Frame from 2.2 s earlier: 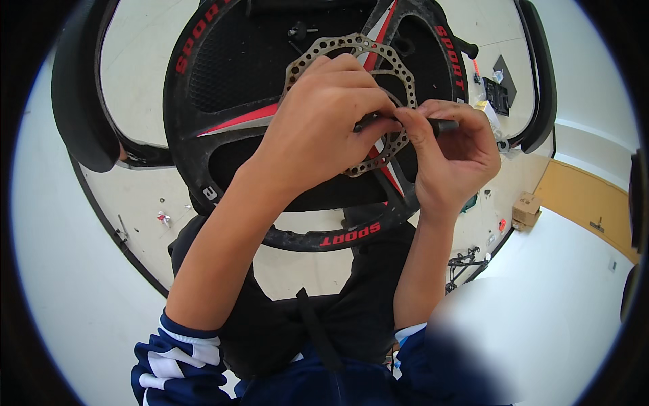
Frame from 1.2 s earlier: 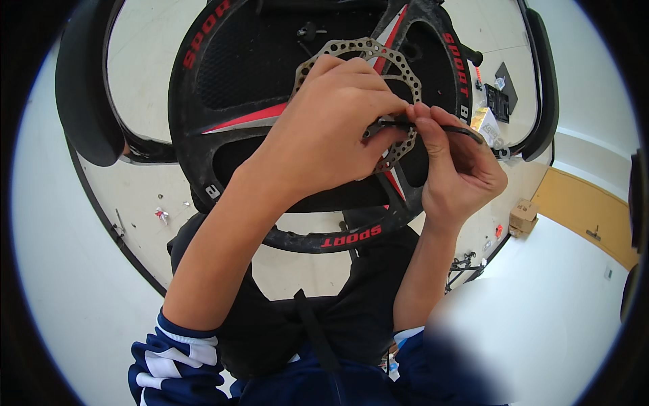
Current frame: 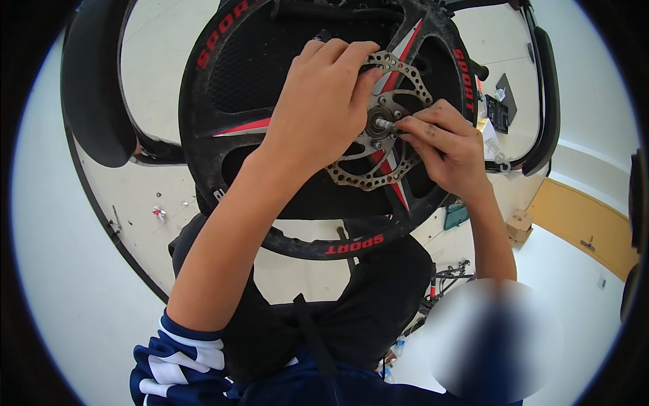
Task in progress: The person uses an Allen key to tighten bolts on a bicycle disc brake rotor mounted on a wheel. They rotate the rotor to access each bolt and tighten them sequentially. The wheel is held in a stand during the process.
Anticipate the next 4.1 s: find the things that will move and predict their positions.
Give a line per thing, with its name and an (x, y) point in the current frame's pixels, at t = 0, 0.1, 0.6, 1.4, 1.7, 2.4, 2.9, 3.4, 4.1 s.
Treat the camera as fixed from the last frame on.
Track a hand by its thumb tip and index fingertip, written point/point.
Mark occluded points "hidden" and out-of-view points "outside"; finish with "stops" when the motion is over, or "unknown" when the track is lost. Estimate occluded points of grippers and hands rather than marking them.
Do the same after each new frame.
black L-shaped Allen key: (414, 136) (412, 136) (410, 136) (404, 140) (458, 125) (468, 151) (436, 114) (438, 119) (443, 132)
left hand: (373, 73)/(374, 47) (371, 72)/(376, 48) (370, 69)/(378, 46) (364, 65)/(369, 49) (364, 65)/(366, 46) (356, 61)/(346, 48) (356, 61)/(350, 53) (357, 62)/(350, 54) (374, 86)/(384, 55)
right hand: (408, 138)/(401, 122) (413, 142)/(405, 125) (417, 137)/(402, 125) (401, 140)/(406, 126) (454, 132)/(452, 124) (486, 123)/(474, 107) (485, 93)/(454, 74) (482, 103)/(446, 84) (426, 119)/(445, 123)

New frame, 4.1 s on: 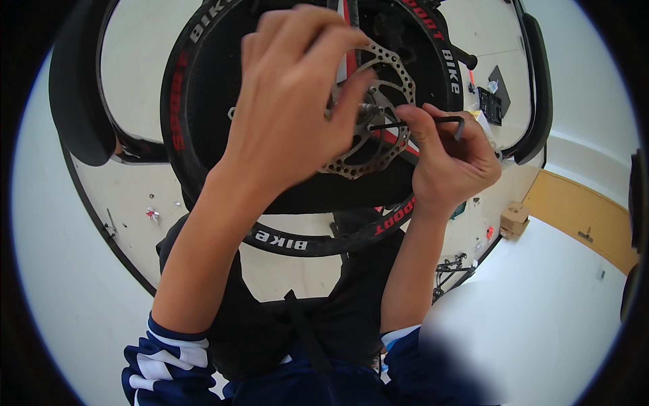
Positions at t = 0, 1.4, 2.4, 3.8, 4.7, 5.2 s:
black three-spoke bicycle wheel with brake rotor: (333, 110) (336, 109) (331, 112) (332, 109) (383, 73) hidden
black L-shaped Allen key: (424, 121) (429, 148) (400, 137) (372, 134) hidden hidden
left hand: (348, 76)/(357, 44) (369, 146)/(384, 130) (346, 75)/(355, 44) (337, 74)/(333, 51) (398, 4)/(345, 32) unknown
right hand: (405, 108)/(425, 111) (395, 141)/(424, 142) (399, 140)/(402, 129) (391, 135)/(391, 126) (452, 49)/(432, 71) unknown

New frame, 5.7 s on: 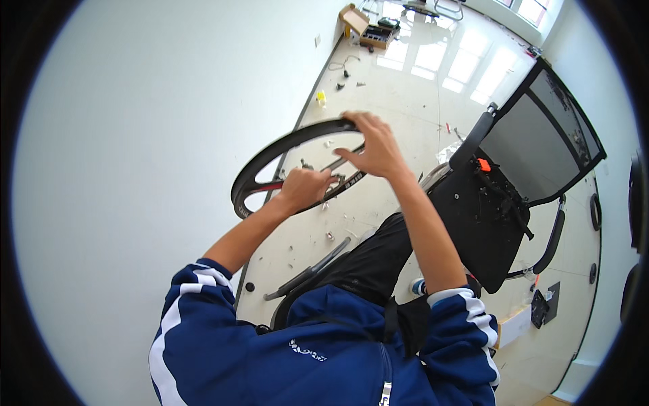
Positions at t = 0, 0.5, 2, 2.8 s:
black three-spoke bicycle wheel with brake rotor: (304, 173) (309, 208) (381, 139) (446, 121)
left hand: (335, 181)/(321, 182) (281, 239)/(273, 231) (353, 176)/(338, 175) (322, 227)/(320, 235)
right hand: (342, 151)/(348, 116) (313, 240)/(309, 231) (366, 224)/(368, 220) (371, 221)/(371, 218)

